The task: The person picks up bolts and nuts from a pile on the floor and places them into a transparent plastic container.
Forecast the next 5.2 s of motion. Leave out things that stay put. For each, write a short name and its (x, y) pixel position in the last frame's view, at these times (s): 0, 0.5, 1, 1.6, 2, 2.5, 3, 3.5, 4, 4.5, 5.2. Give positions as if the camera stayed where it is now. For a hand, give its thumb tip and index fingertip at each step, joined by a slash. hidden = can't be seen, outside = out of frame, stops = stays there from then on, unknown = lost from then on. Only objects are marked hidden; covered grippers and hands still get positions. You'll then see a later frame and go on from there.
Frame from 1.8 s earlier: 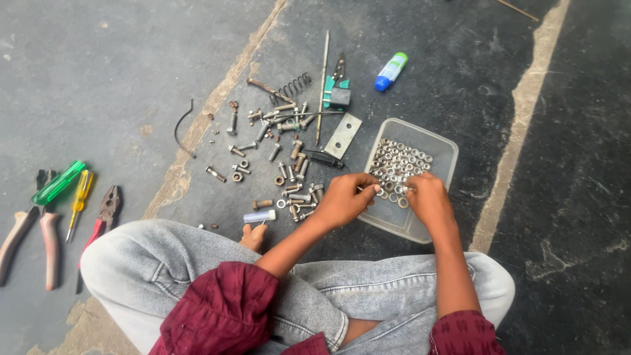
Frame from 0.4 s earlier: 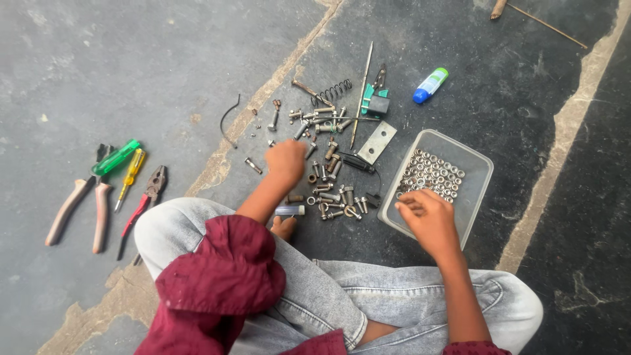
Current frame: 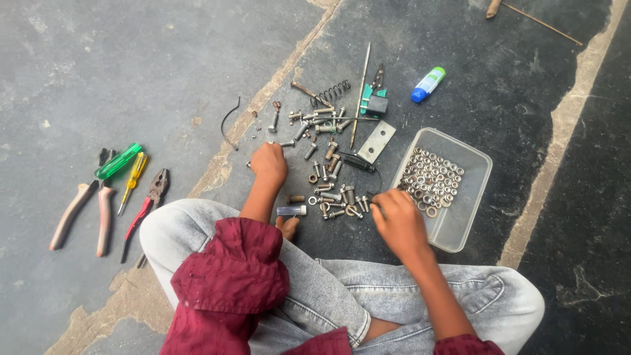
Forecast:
large steel nut: hidden hidden hidden (380, 153) (394, 166) (395, 169) (397, 172) (399, 174) (396, 172) stops
large steel nut: hidden hidden hidden (452, 194) hidden hidden hidden hidden (432, 195) (460, 178) hidden
left hand: (273, 156)/(274, 156) (272, 165)/(273, 161) (284, 160)/(285, 155) (384, 163)/(376, 147) (396, 178)/(393, 161) (397, 180)/(393, 163) (399, 184)/(396, 166) (401, 186)/(397, 168) (400, 183)/(393, 167) (400, 181)/(392, 166) (395, 182)/(392, 165)
right hand: (374, 208)/(376, 202) (318, 196)/(321, 179) (306, 186)/(310, 177) (444, 200)/(446, 186) (438, 207)/(443, 186) (437, 206)/(443, 189) (444, 195)/(455, 178) (435, 202)/(439, 196) (428, 201)/(430, 189) (451, 178)/(456, 172) (417, 197)/(426, 190)

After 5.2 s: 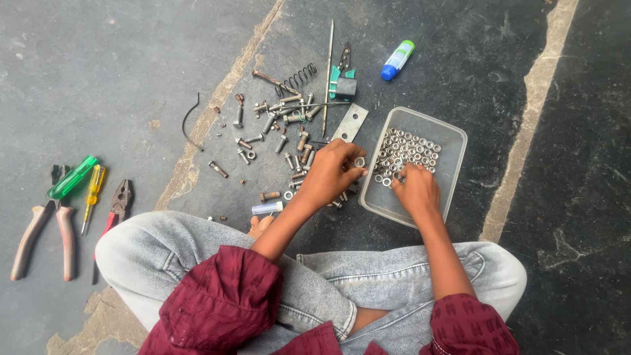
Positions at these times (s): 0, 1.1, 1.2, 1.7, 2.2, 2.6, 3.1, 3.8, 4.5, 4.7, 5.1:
large steel nut: (360, 162) hidden hidden (337, 232) stops
large steel nut: hidden (336, 226) (337, 226) (346, 227) (346, 226) (347, 229) (347, 234) stops
left hand: (365, 174)/(361, 157) (323, 225)/(321, 218) (330, 228)/(329, 224) (322, 226)/(324, 218) (320, 223)/(323, 218) (321, 223)/(324, 218) (322, 222)/(324, 218) (323, 224)/(326, 217) (292, 216)/(291, 199) (265, 189)/(261, 173) (255, 183)/(253, 164)
right hand: (394, 184)/(403, 176) (337, 235)/(339, 219) (339, 231)/(340, 212) (352, 235)/(355, 222) (357, 235)/(359, 225) (346, 236)/(348, 224) (347, 235)/(352, 223) (352, 237)/(355, 221) (357, 242)/(353, 228) (353, 241)/(353, 229) (338, 250)/(334, 235)

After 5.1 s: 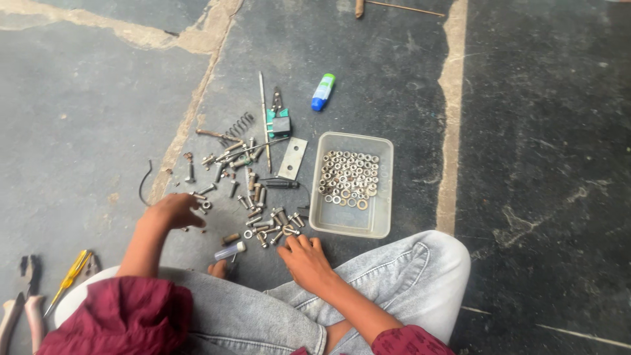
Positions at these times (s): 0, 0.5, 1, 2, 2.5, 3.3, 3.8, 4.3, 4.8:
left hand: (202, 226)/(199, 209) (187, 196)/(177, 186) (196, 200)/(195, 194) (333, 185)/(332, 187) (317, 175)/(325, 171) (326, 187)/(320, 182) (325, 188)/(324, 185) stops
right hand: (290, 268)/(282, 254) (302, 265)/(279, 254) (304, 267)/(279, 255) (334, 196)/(332, 175) (334, 183)/(333, 180) (325, 193)/(332, 190) (332, 193)/(332, 183) stops

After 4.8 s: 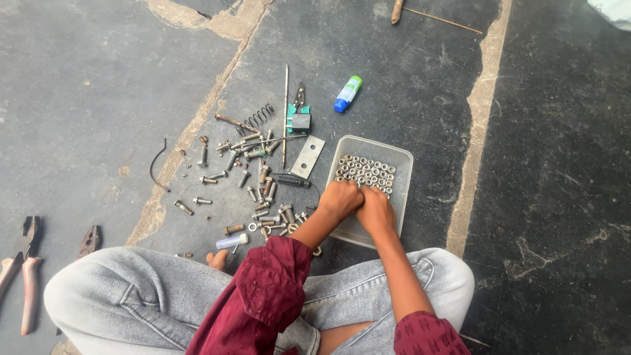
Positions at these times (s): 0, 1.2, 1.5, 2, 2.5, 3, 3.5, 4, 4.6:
small white and blue tube: (232, 242) (242, 235) (246, 227) (244, 227) (242, 227) (246, 225) (251, 214) stops
rusty bolt: (234, 229) hidden hidden hidden (243, 211) (243, 210) (242, 207) (240, 207) (236, 208)
left hand: (352, 198)/(349, 197) (232, 235)/(235, 234) (238, 233)/(240, 231) (242, 233)/(245, 229) (230, 250)/(229, 237) (244, 247)/(233, 232) (230, 225)/(232, 223) (234, 220)/(233, 216) (262, 239)/(271, 222)
right hand: (364, 205)/(360, 192) (284, 279)/(289, 269) (281, 277)/(284, 266) (271, 279)/(269, 260) (254, 286)/(250, 269) (259, 271)/(252, 249) (255, 283)/(244, 259) (263, 282)/(255, 259) (265, 278)/(259, 250)

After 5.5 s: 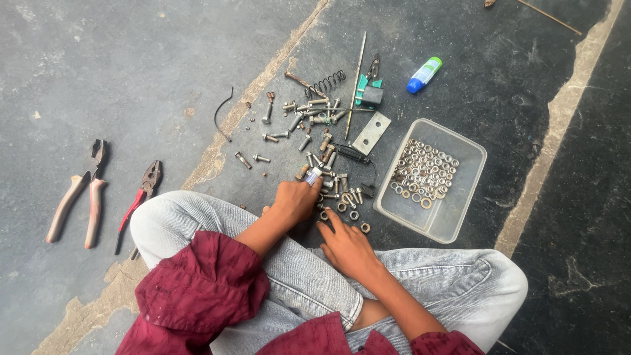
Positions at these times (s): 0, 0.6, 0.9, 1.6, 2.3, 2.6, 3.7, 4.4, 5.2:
small white and blue tube: (312, 177) (303, 179) (296, 180) (292, 186) (299, 182) (296, 184) hidden hidden hidden
left hand: (307, 199)/(318, 177) (306, 202)/(307, 197) (305, 205)/(304, 205) (315, 223)/(313, 190) (313, 208)/(310, 176) (316, 205)/(307, 184) (311, 185)/(309, 175) (316, 179)/(303, 149) (316, 178)/(301, 152)
right hand: (324, 248)/(321, 223) (326, 244)/(327, 218) (323, 242)/(330, 211) (321, 248)/(324, 221) stops

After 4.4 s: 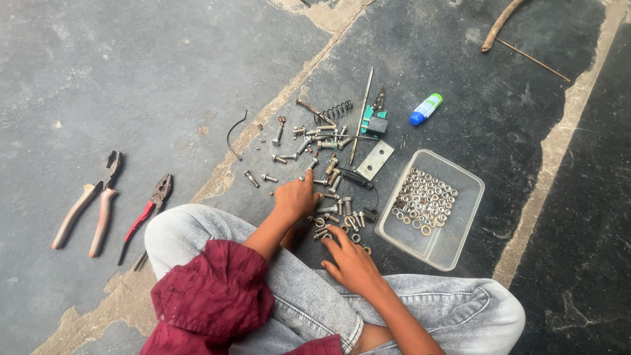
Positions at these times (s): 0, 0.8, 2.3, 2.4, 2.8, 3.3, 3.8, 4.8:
large steel nut: (368, 249) (368, 249) (368, 249) (368, 249) (368, 249) (368, 249) (368, 249) (353, 246)
left hand: (320, 197)/(308, 168) (319, 196)/(305, 171) (316, 196)/(302, 195) (318, 198)/(305, 196) (306, 200)/(304, 198) (304, 208)/(303, 205) (300, 219)/(300, 215) (314, 238)/(306, 219)
right hand: (324, 264)/(325, 240) (324, 264)/(325, 241) (325, 264)/(326, 240) (325, 264)/(326, 240) (325, 263)/(327, 240) (325, 262)/(327, 239) (325, 276)/(318, 270) (346, 273)/(353, 248)

